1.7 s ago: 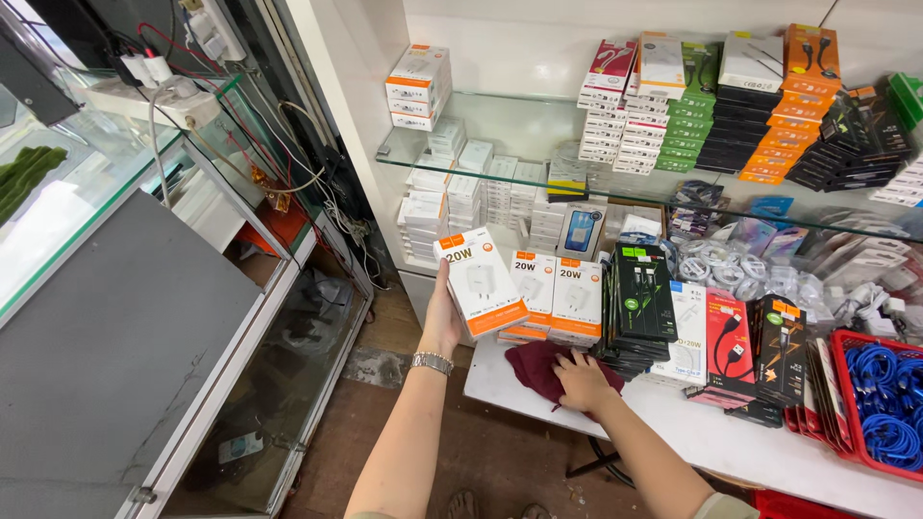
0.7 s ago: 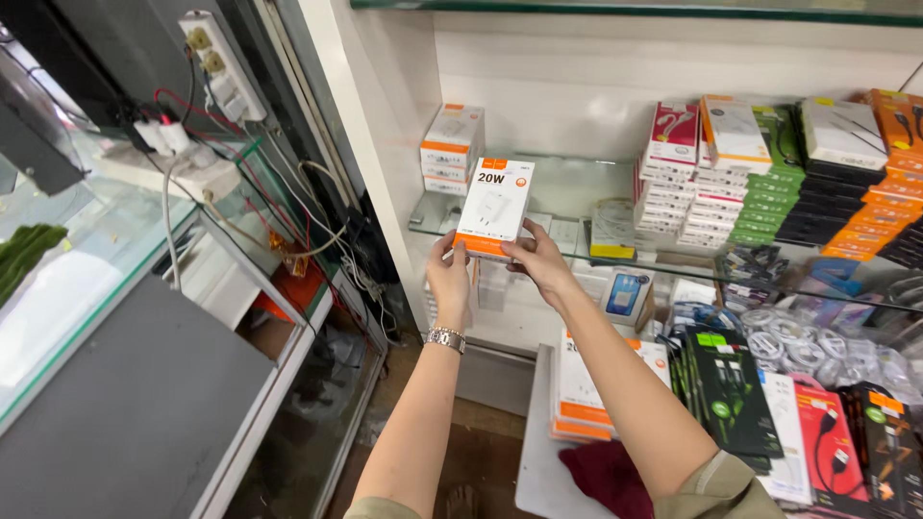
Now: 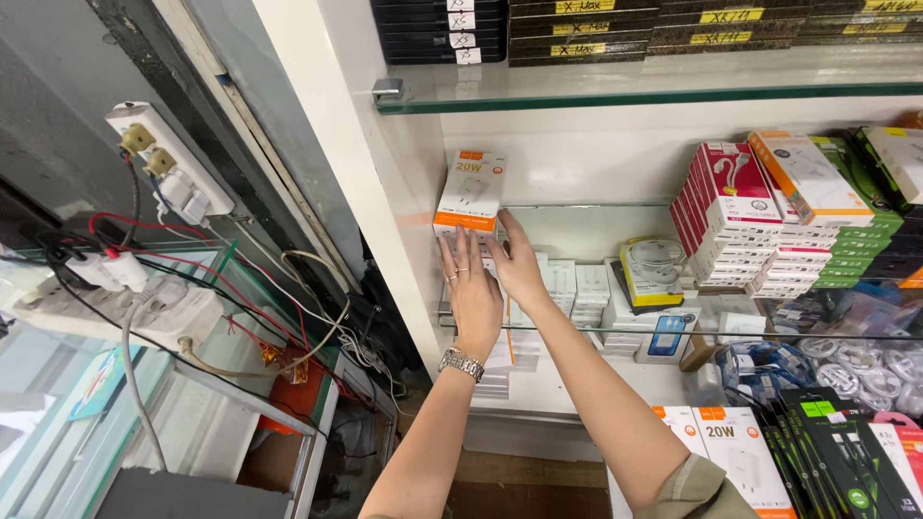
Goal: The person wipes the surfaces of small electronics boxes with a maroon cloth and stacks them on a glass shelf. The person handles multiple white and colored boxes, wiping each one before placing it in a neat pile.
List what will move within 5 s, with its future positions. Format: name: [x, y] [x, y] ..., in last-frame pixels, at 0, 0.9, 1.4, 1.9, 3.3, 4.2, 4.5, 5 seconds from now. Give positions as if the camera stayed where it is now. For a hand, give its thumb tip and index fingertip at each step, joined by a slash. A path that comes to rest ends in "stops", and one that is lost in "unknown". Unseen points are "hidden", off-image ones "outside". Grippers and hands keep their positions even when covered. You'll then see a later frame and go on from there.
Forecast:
white and orange 20W charger box: [678, 432] [678, 432] [678, 432] [643, 437] outside outside outside outside
maroon cloth: outside outside outside outside [753, 515] outside outside [789, 511]
left hand: [483, 275]/[472, 233] [515, 288]/[518, 269] [640, 384]/[640, 376] [634, 445]/[598, 444] outside/[662, 497] outside/[668, 494] outside outside/[707, 493]
right hand: [491, 242]/[502, 211] [535, 243]/[529, 231] [676, 368]/[661, 358] [706, 493]/[699, 477] outside/[735, 464] [765, 513]/[758, 453] [746, 473]/[738, 443] [770, 461]/[733, 446]

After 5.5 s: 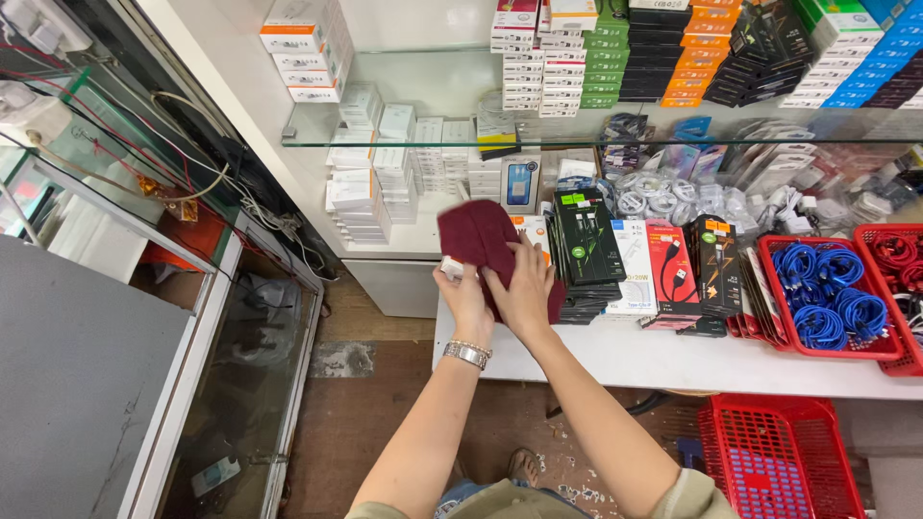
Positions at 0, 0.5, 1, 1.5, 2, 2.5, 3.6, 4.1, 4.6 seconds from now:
white and orange 20W charger box: [459, 271] [462, 262] [438, 258] [402, 181] [323, 21] outside stops
white and orange 20W charger box: [534, 236] [534, 236] [534, 236] [534, 236] [534, 236] [534, 236] [534, 236] [520, 246] [516, 254]
maroon cloth: [490, 252] [518, 240] [506, 331] stops
left hand: [468, 255]/[452, 254] [435, 268]/[444, 264] [402, 241]/[398, 243] [373, 160]/[362, 163] [305, 63]/[292, 48] [309, 61]/[285, 20] [448, 154]/[453, 143] [506, 250]/[503, 259] [511, 255]/[510, 255]
right hand: [491, 270]/[517, 243] [514, 237]/[530, 217] [515, 327]/[516, 315] [426, 201]/[431, 181] [345, 57]/[379, 43] [313, 18]/outside [465, 154]/[469, 139] [524, 268]/[531, 263] [502, 347]/[513, 312]

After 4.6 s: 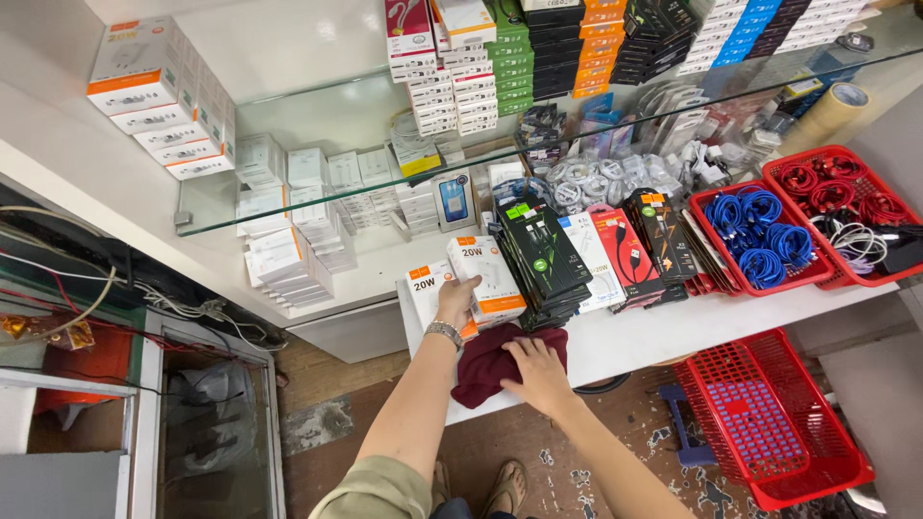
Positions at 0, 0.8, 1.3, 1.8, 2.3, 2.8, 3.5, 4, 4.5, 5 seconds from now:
white and orange 20W charger box: [486, 277] [489, 286] [506, 294] [523, 290] [508, 288] [483, 253] [501, 277] [462, 284] [483, 298] [468, 271]
maroon cloth: [502, 363] [517, 272] [599, 280] [596, 274] [558, 258] [546, 305] [551, 296] [503, 284] [512, 247] [519, 270]
left hand: [481, 278]/[479, 277] [481, 301]/[476, 270] [510, 304]/[499, 266] [508, 308]/[502, 281] [507, 303]/[500, 273] [481, 256]/[469, 222] [502, 275]/[492, 246] [453, 241]/[489, 242] [465, 249]/[504, 257] [462, 242]/[454, 232]
right hand: [505, 381]/[505, 341] [514, 275]/[551, 250] [600, 266]/[625, 250] [601, 254]/[595, 249] [565, 251]/[578, 231] [552, 277]/[551, 273] [540, 283]/[544, 267] [502, 295]/[511, 269] [510, 264]/[536, 237] [515, 283]/[530, 260]

